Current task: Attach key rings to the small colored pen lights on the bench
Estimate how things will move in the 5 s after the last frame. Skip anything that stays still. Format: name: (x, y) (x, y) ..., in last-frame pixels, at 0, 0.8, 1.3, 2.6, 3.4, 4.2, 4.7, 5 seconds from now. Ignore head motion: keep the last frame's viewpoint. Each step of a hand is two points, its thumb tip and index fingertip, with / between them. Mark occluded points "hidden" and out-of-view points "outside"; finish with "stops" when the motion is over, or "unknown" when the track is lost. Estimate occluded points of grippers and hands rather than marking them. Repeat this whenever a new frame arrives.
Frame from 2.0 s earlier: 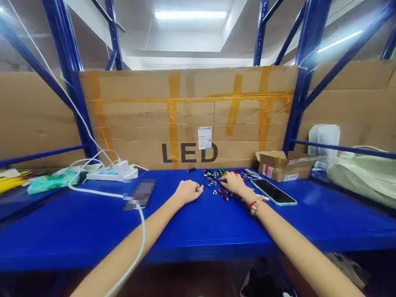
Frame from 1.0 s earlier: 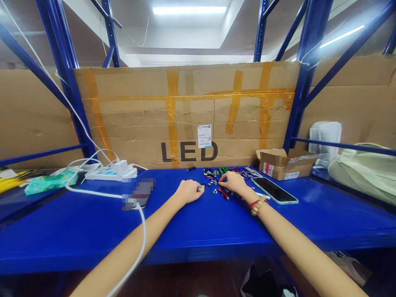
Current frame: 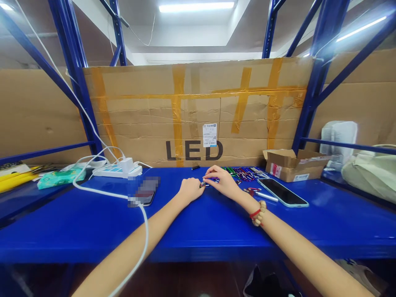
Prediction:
right hand: (205, 179)/(203, 180) (203, 181)/(201, 183) (203, 183)/(202, 183) (220, 182)/(219, 183) (219, 176)/(218, 176) (205, 184)/(204, 185) (202, 183)/(204, 185) (203, 179)/(202, 181)

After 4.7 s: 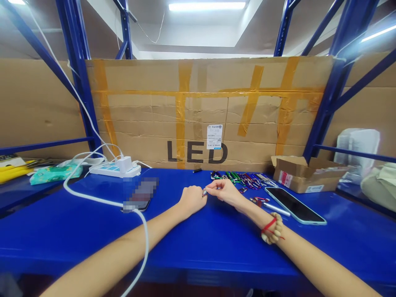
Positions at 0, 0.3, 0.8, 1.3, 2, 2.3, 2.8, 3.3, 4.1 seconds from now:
right hand: (204, 189)/(206, 191) (205, 185)/(204, 187) (217, 174)/(219, 178) (229, 185)/(230, 186) (235, 190)/(233, 189) (235, 198)/(241, 198) (234, 204)/(237, 200) (228, 189)/(229, 187) (208, 191)/(208, 190)

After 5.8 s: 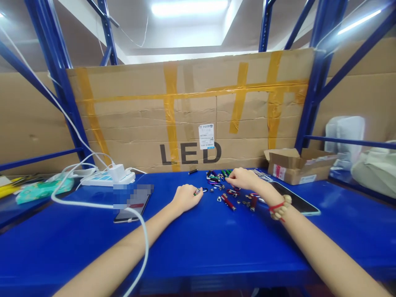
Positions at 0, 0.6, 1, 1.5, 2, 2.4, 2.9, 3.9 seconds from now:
left hand: (201, 188)/(194, 202) (206, 191)/(195, 201) (207, 192)/(196, 205) (206, 193)/(196, 206) (206, 196)/(197, 207) (202, 193)/(193, 203) (201, 189)/(190, 200) (199, 190)/(190, 202)
right hand: (225, 178)/(234, 187) (242, 186)/(244, 186) (239, 183)/(238, 182) (235, 184)/(236, 185) (208, 190)/(207, 189) (208, 192)/(204, 190) (208, 189)/(204, 186) (205, 185)/(203, 184)

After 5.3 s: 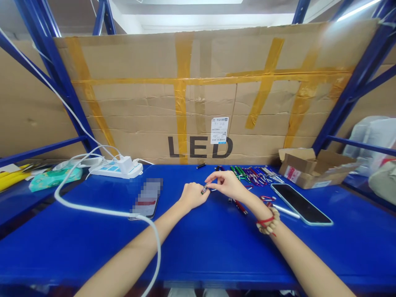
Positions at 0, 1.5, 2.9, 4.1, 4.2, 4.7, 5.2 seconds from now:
right hand: (207, 185)/(206, 183) (203, 196)/(210, 198) (242, 177)/(242, 178) (242, 188)/(246, 187) (243, 188)/(246, 187) unknown

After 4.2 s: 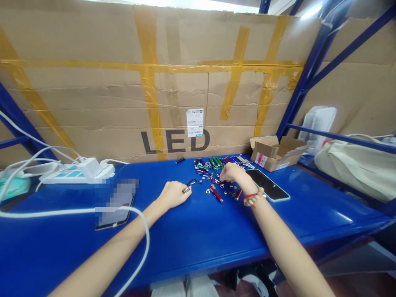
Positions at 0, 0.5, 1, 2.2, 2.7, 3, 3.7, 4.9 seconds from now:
black pen light with clip: (187, 188) (187, 189) (186, 190) (183, 185) (180, 182) (183, 184) stops
small round metal part: hidden hidden (218, 168) (185, 180) (185, 200) (186, 215) (185, 210) (185, 182)
left hand: (190, 187)/(183, 199) (190, 187)/(182, 199) (190, 187)/(182, 199) (185, 182)/(182, 194) (183, 179)/(180, 191) (185, 181)/(182, 191) stops

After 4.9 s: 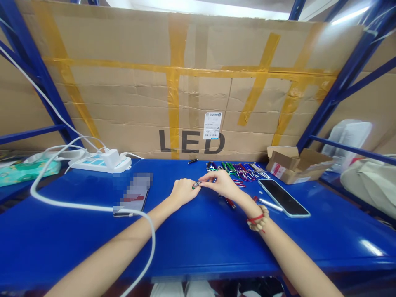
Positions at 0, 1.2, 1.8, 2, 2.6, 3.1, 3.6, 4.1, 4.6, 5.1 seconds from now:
black pen light with clip: (196, 185) (196, 189) (194, 185) (194, 185) (195, 185) (195, 186) (196, 186) (196, 187) (198, 189) (200, 193)
small round metal part: hidden hidden hidden hidden hidden (236, 196) (218, 169) (199, 182) (200, 187) (201, 194)
left hand: (199, 184)/(194, 193) (197, 189)/(193, 194) (197, 183)/(192, 193) (197, 182)/(192, 193) (198, 183)/(192, 194) (198, 183)/(193, 194) (199, 183)/(193, 195) (198, 185)/(193, 195) (200, 190)/(194, 196) (201, 196)/(194, 199)
right hand: (199, 184)/(198, 181) (197, 190)/(200, 191) (222, 173)/(220, 174) (228, 177)/(227, 178) (233, 190)/(241, 192) (241, 192)/(236, 187) (219, 170)/(215, 171) (199, 183)/(198, 176) (198, 188)/(203, 187) (200, 195)/(206, 203)

